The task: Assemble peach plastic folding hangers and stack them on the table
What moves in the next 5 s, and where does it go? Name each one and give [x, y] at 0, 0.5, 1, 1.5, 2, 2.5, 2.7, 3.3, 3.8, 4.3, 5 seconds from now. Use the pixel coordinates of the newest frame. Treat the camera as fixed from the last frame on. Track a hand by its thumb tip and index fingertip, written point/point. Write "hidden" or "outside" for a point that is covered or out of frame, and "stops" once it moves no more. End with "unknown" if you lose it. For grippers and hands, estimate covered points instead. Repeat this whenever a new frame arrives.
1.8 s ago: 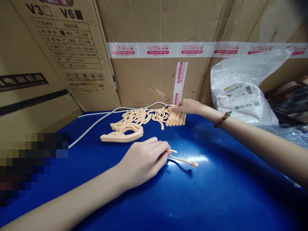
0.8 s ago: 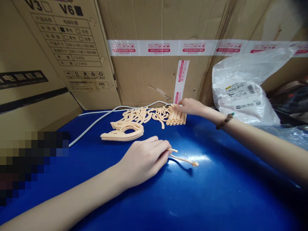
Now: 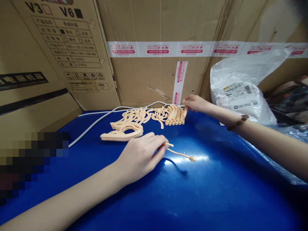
peach plastic hanger hook: [172, 151] [165, 144] [169, 144] [174, 144] [178, 143] [184, 128] [185, 127] [185, 131] [186, 127] [190, 130] [188, 130]
peach plastic hanger arm: [186, 110] [178, 158] [177, 170] [178, 172] [178, 172] [178, 171] [176, 175] [157, 155] [154, 152] [153, 154] [155, 153]
left hand: [166, 146]/[166, 148] [160, 133]/[165, 137] [161, 135]/[167, 134] [161, 140]/[170, 133] [161, 142]/[170, 135] [176, 161]/[177, 150] [177, 161]/[174, 155] [163, 155]/[166, 155] [157, 154]/[166, 150] [157, 155]/[166, 151] [162, 154]/[167, 158]
right hand: [183, 103]/[183, 102] [175, 140]/[171, 131] [173, 148]/[168, 137] [175, 143]/[177, 156] [175, 144]/[178, 153] [180, 131]/[176, 133] [179, 132]/[176, 133] [177, 138]/[173, 138] [181, 131]/[181, 131] [181, 132]/[187, 133] [179, 134]/[183, 131]

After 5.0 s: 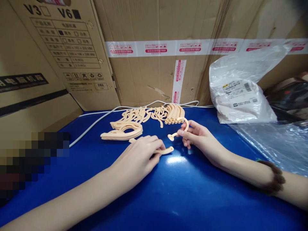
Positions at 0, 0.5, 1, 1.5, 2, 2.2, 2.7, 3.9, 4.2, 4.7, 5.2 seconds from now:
left hand: [160, 152]/[165, 155] [159, 148]/[163, 147] [163, 147]/[157, 153] [164, 146]/[161, 151] [167, 150]/[164, 153] [167, 150]/[165, 153] [167, 152]/[170, 147] [167, 151]/[169, 144] stops
right hand: [178, 132]/[181, 129] [179, 130]/[172, 128] [176, 136]/[171, 135] [176, 136]/[171, 134] [176, 136]/[171, 136] [176, 137]/[171, 137] [176, 138]/[172, 141] [175, 138]/[176, 144] stops

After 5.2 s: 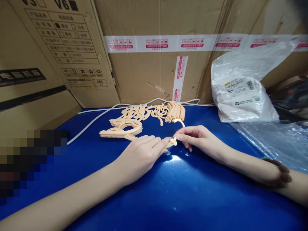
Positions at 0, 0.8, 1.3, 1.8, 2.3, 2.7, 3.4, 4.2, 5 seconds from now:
peach plastic hanger hook: [183, 127] [189, 126] [188, 129] [187, 129] [187, 131] [187, 130] [173, 130] [166, 128] [165, 128]
peach plastic hanger arm: [150, 144] [150, 145] [150, 148] [150, 149] [150, 150] [148, 150] [155, 158] [147, 162] [145, 161]
peach plastic hanger arm: [183, 111] [183, 111] [183, 111] [183, 111] [183, 111] [183, 111] [183, 111] [183, 111] [194, 115]
left hand: [167, 151]/[169, 141] [167, 149]/[166, 147] [167, 153]/[166, 151] [170, 155]/[168, 149] [167, 154]/[169, 149] [167, 151]/[170, 150] [173, 157]/[167, 148] [169, 141]/[163, 147] [166, 140]/[164, 144]
right hand: [175, 137]/[175, 142] [177, 137]/[176, 142] [177, 141]/[183, 147] [176, 142]/[184, 149] [178, 145]/[184, 151] [176, 142]/[183, 150] [179, 139]/[170, 131] [178, 109]/[183, 108] [187, 107]/[185, 113]

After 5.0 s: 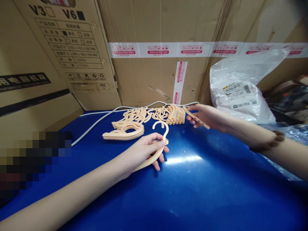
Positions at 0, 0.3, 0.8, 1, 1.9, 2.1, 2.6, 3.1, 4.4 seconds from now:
peach plastic hanger arm: [195, 118] [187, 138] [187, 144] [187, 146] [186, 149] stops
left hand: [169, 142]/[167, 145] [168, 142]/[168, 146] [169, 139]/[169, 146] [170, 140]/[169, 145] [170, 142]/[167, 146] [169, 141]/[167, 146] [168, 140]/[173, 149] [170, 142]/[175, 147] [170, 141]/[174, 145]
right hand: [188, 110]/[185, 116] [180, 139]/[175, 140] [183, 148]/[169, 140] [182, 150]/[169, 141] [187, 151]/[168, 147] [182, 155]/[167, 146] [182, 152]/[169, 144] [181, 153]/[172, 146] [181, 152]/[173, 147]

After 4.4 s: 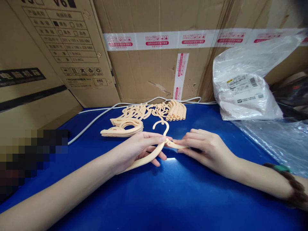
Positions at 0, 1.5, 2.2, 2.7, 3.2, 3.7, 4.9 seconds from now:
peach plastic hanger hook: [167, 129] [170, 131] [172, 132] stops
left hand: [168, 138]/[173, 142] [168, 143]/[174, 145] [169, 144]/[175, 149] [169, 144]/[174, 151] [169, 145]/[171, 155] [168, 143]/[164, 158] [168, 142]/[160, 164]
right hand: [181, 150]/[172, 144] [181, 154]/[171, 148] [181, 153]/[173, 151] [181, 156]/[169, 149] stops

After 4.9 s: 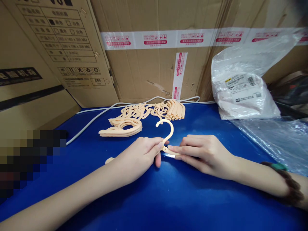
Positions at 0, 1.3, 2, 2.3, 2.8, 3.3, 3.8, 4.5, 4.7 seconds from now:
peach plastic hanger hook: [172, 130] [181, 136] [179, 136] [180, 140] [180, 142] [181, 142] [177, 136] [179, 134] [179, 132]
peach plastic hanger arm: [139, 159] [135, 149] [136, 148] [136, 149] [136, 150] [136, 151] [135, 149] [135, 150] [139, 150]
peach plastic hanger arm: [187, 151] [186, 147] [186, 141] [185, 141] [185, 141] [184, 140] [178, 137] [181, 134] [182, 131]
left hand: [167, 142]/[159, 164] [170, 157]/[160, 159] [167, 157]/[157, 159] [167, 159]/[156, 161] [166, 162]/[155, 163] [166, 161]/[156, 164] [165, 156]/[156, 158] [167, 156]/[159, 158] [171, 159]/[162, 156]
right hand: [180, 157]/[168, 151] [179, 156]/[180, 151] [176, 153]/[181, 142] [176, 159]/[183, 144] [175, 161]/[180, 144] [175, 161]/[176, 139] [177, 152]/[175, 136] [181, 151]/[174, 144] [180, 147]/[177, 143]

